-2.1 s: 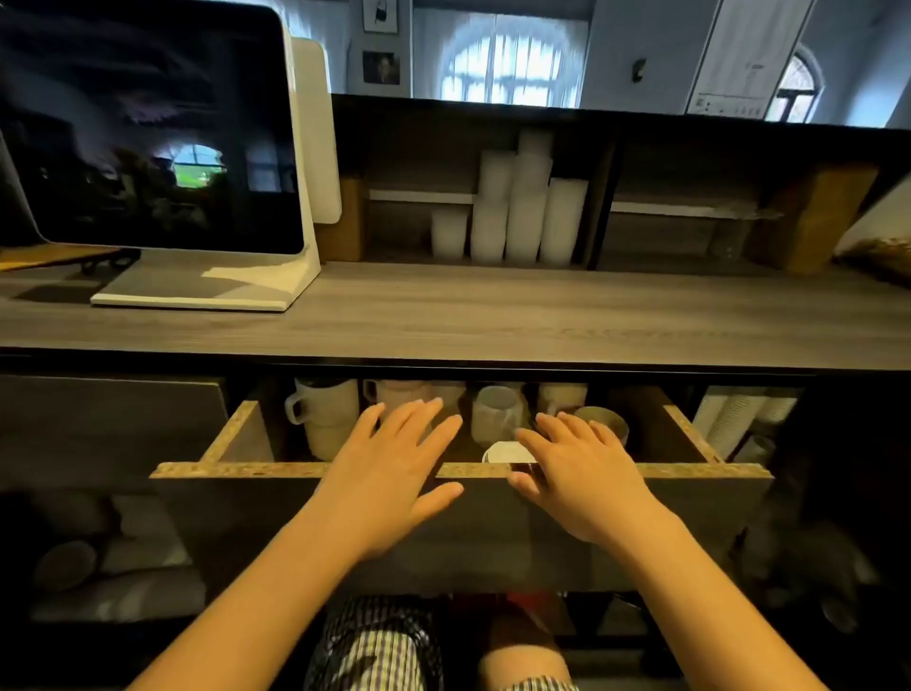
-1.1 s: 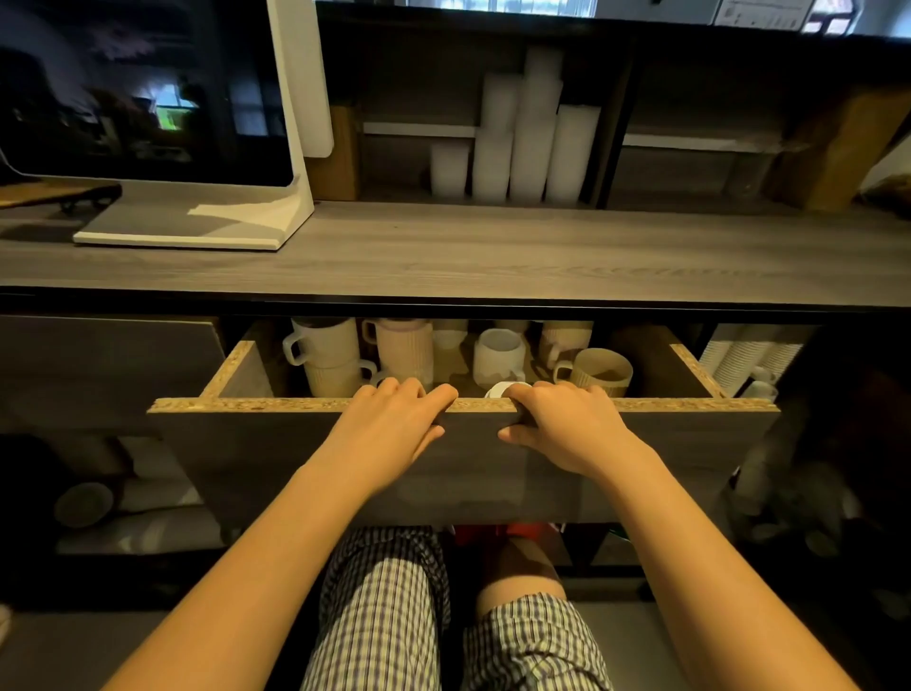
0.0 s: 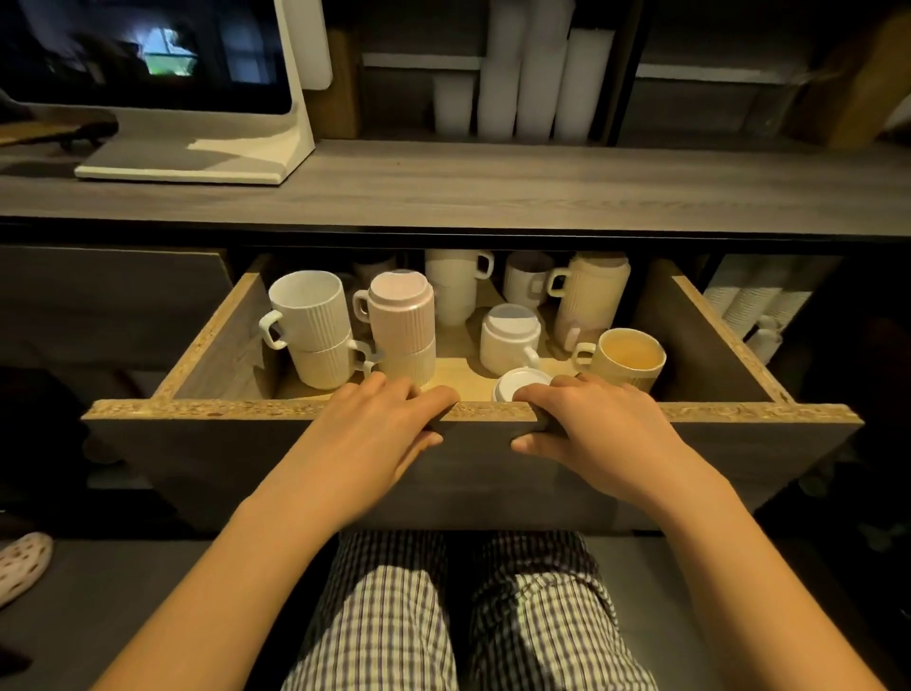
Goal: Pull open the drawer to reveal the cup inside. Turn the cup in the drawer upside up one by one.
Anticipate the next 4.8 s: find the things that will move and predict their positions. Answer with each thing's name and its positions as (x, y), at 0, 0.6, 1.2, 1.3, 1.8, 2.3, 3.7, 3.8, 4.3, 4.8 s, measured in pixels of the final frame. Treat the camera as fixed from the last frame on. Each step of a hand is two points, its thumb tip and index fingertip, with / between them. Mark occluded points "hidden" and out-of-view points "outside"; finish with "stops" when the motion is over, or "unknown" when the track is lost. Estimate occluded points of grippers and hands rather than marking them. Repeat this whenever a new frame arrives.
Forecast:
wooden drawer: (470, 392) (476, 457) (466, 458) stops
white ribbed mug: (310, 309) (310, 309) (310, 309) (310, 309) (310, 309) (263, 365) (196, 449) (203, 459) (226, 492) (236, 504)
left hand: (452, 413)/(470, 365) (464, 577)/(491, 497) (449, 552)/(468, 472) (417, 501)/(436, 423) (303, 381)/(317, 305) (278, 389)/(286, 315) (238, 487)/(245, 404) (246, 496)/(240, 424) (262, 530)/(243, 441) (277, 517)/(264, 444)
right hand: (502, 431)/(500, 381) (525, 583)/(502, 496) (492, 548)/(475, 500) (467, 482)/(455, 452) (344, 368)/(338, 342) (274, 384)/(272, 325) (221, 491)/(206, 399) (226, 501)/(217, 413) (243, 536)/(235, 444) (300, 501)/(293, 461)

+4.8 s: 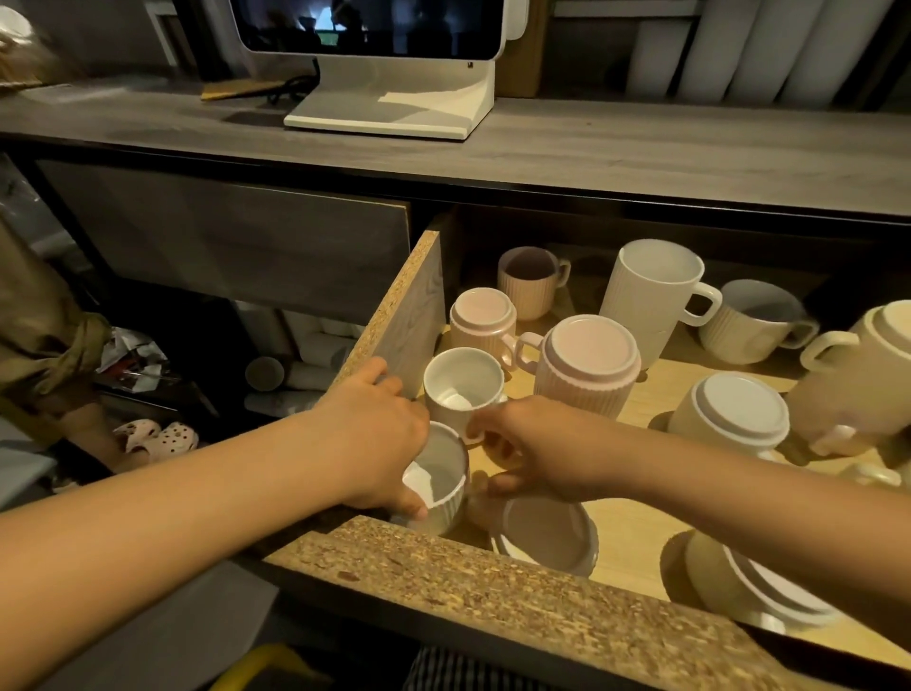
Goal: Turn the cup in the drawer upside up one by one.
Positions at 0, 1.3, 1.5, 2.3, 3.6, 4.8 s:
white ribbed mug: (431, 477) (451, 493) (451, 493) (451, 493) (441, 489) (584, 526)
cream ribbed mug: (544, 536) (653, 433) (657, 416) (701, 418) (561, 510) (608, 525)
white ribbed mug: (754, 584) (754, 584) (754, 584) (754, 584) (754, 584) (778, 575)
left hand: (450, 495)/(437, 413) (614, 491)/(649, 426) (626, 464)/(641, 400) (663, 463)/(690, 297) (444, 510)/(471, 432) (747, 528)/(762, 473)
right hand: (477, 485)/(466, 437) (670, 456)/(643, 378) (681, 461)/(653, 349) (693, 442)/(656, 300) (520, 534)/(546, 463) (716, 556)/(740, 518)

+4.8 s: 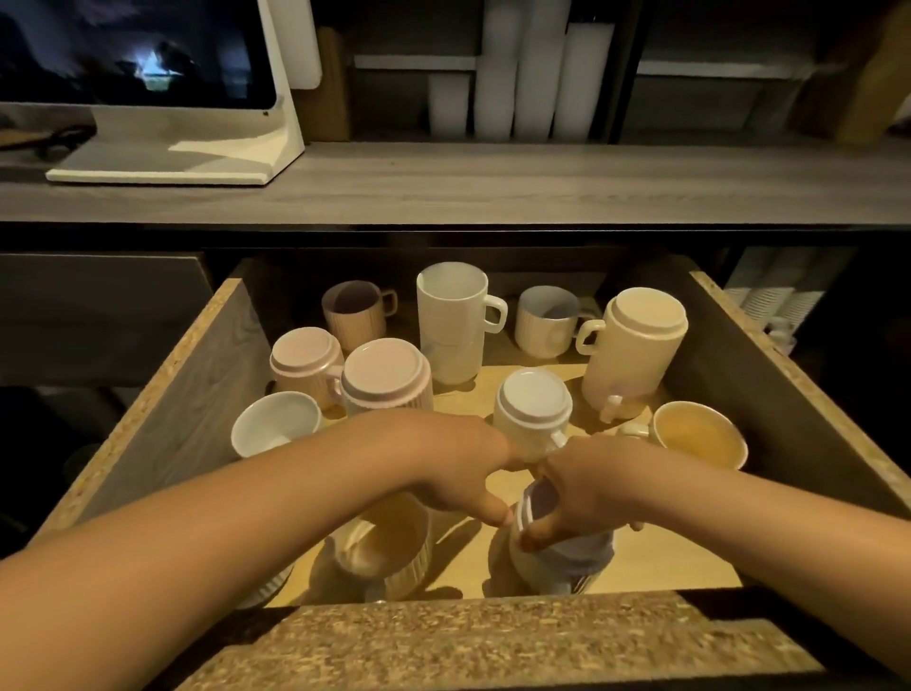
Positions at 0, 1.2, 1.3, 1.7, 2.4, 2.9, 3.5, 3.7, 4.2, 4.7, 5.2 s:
cream ribbed mug: (383, 544) (383, 544) (383, 544) (383, 544) (383, 544) (383, 544) (383, 544) (384, 560) (371, 554) (365, 564) (365, 564)
white ribbed mug: (561, 539) (547, 390) (548, 393) (559, 388) (535, 427) (526, 514) (511, 529) (506, 530) (479, 530) (489, 534) (489, 534)
pale grey-white ribbed mug: (532, 410) (532, 410) (532, 410) (532, 410) (532, 410) (532, 410) (532, 410) (532, 410) (532, 410) (527, 412) (553, 375)
left hand: (524, 505)/(544, 451) (560, 430)/(548, 316) (571, 430)/(557, 316) (557, 424)/(558, 314) (540, 470)/(549, 364) (516, 526)/(533, 441) (480, 556)/(519, 462) (425, 578)/(474, 488) (404, 574)/(443, 496) (525, 461)/(517, 430) (544, 436)/(525, 321)
right hand: (516, 537)/(545, 495) (586, 353)/(539, 353) (567, 355)/(525, 364) (574, 338)/(552, 343) (513, 464)/(504, 371) (494, 546)/(504, 448) (493, 570)/(484, 461) (488, 569)/(478, 464) (461, 564)/(461, 468) (516, 427)/(512, 366) (550, 386)/(551, 321)

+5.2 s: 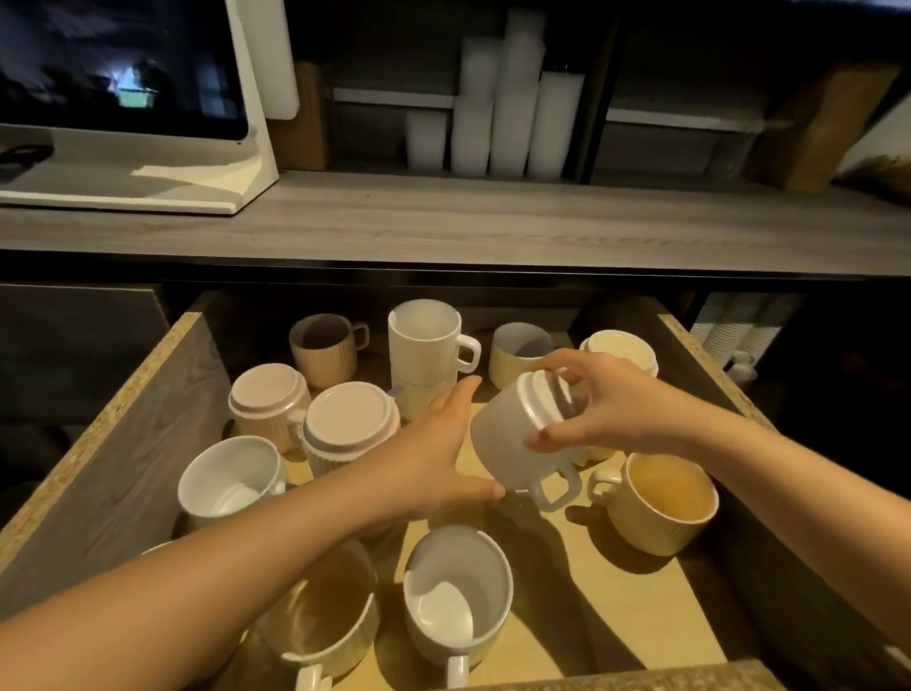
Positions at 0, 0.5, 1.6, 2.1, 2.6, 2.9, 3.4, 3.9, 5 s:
pale grey-white ribbed mug: (524, 429) (551, 419) (570, 564) (573, 586) (576, 592) (575, 591) (578, 593) (580, 590) (571, 573)
yellow ribbed mug: (662, 502) (662, 502) (662, 502) (662, 502) (676, 515) (676, 519) (673, 524) (697, 585) (691, 567)
left hand: (516, 486)/(497, 365) (541, 482)/(531, 368) (518, 622)/(516, 528) (531, 607)/(522, 533) (623, 576)/(600, 520) (623, 579)/(600, 531) (578, 628)/(611, 528) (582, 627)/(608, 530) (435, 454)/(458, 381)
right hand: (522, 436)/(523, 366) (578, 424)/(543, 371) (572, 513)/(547, 499) (582, 514)/(553, 498) (618, 492)/(621, 456) (620, 514)/(617, 460) (623, 524)/(621, 470) (676, 599)/(625, 507) (464, 445)/(450, 406)

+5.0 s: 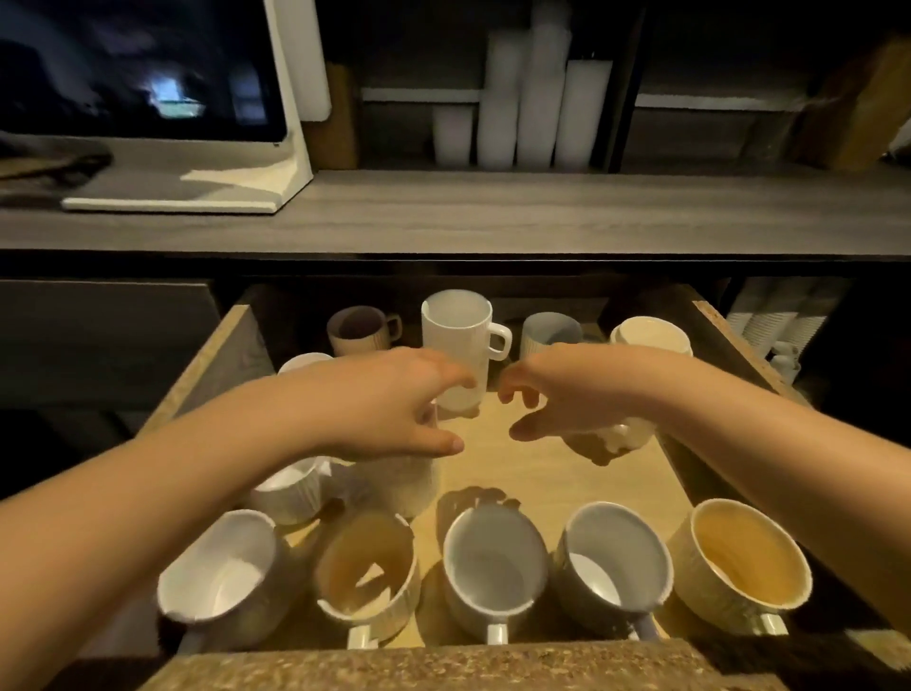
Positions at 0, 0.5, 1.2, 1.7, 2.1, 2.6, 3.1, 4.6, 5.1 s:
pink ribbed mug: hidden (390, 413) (403, 403) (437, 362) (465, 399) (483, 411) (494, 438) (479, 461) (479, 461)
white ribbed mug: (389, 484) (389, 484) (389, 484) (389, 484) (389, 484) (389, 484) (398, 464) (393, 391) (371, 358)
left hand: (470, 433)/(491, 364) (365, 430)/(381, 377) (377, 412)/(382, 364) (450, 359)/(426, 340) (460, 438)/(483, 330) (458, 454)/(483, 327) (419, 480)/(434, 402) (397, 414)/(394, 343) (362, 390)/(377, 327)
right hand: (497, 426)/(483, 390) (388, 441)/(373, 366) (401, 437)/(382, 342) (433, 404)/(428, 307) (462, 342)/(456, 333) (472, 376)/(467, 367) (481, 456)/(476, 386) (452, 406)/(437, 334) (386, 383)/(386, 297)

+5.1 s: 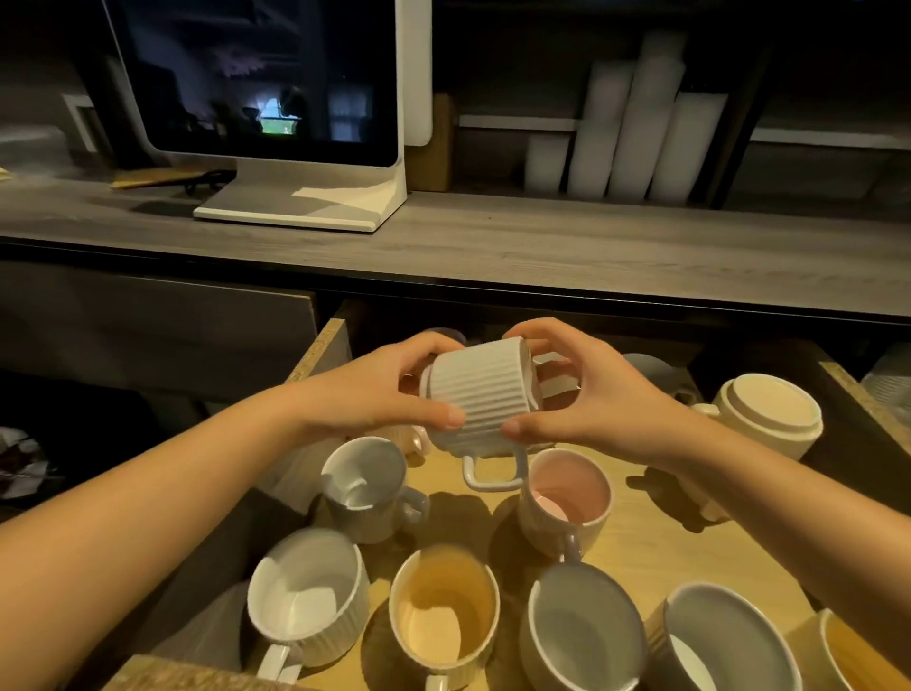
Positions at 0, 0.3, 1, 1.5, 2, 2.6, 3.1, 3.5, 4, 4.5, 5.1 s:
white ribbed mug: (481, 398) (473, 424) (451, 476) (450, 473) (440, 488) (459, 487) stops
white ribbed mug: (366, 486) (368, 492) (350, 480) (353, 481) (353, 483) (356, 459) stops
white ribbed mug: (547, 355) (547, 355) (547, 355) (547, 355) (547, 355) (547, 355) (550, 359) (549, 363) (569, 382) (644, 422) (672, 496)
left hand: (471, 431)/(481, 362) (403, 504)/(399, 426) (348, 493)/(403, 428) (390, 487)/(370, 450) (378, 495)/(379, 439) (499, 431)/(501, 377) (566, 396)/(526, 326) (566, 385)/(527, 329) (586, 411)/(562, 333) (665, 461)/(656, 362) (613, 520)/(620, 445)
right hand: (494, 425)/(498, 334) (457, 440)/(469, 360) (411, 473)/(443, 437) (424, 483)/(432, 423) (416, 500)/(418, 440) (528, 433)/(523, 396) (584, 397)/(585, 361) (575, 405)/(562, 379) (573, 385)/(581, 318) (626, 439)/(626, 362) (640, 507)/(653, 447)

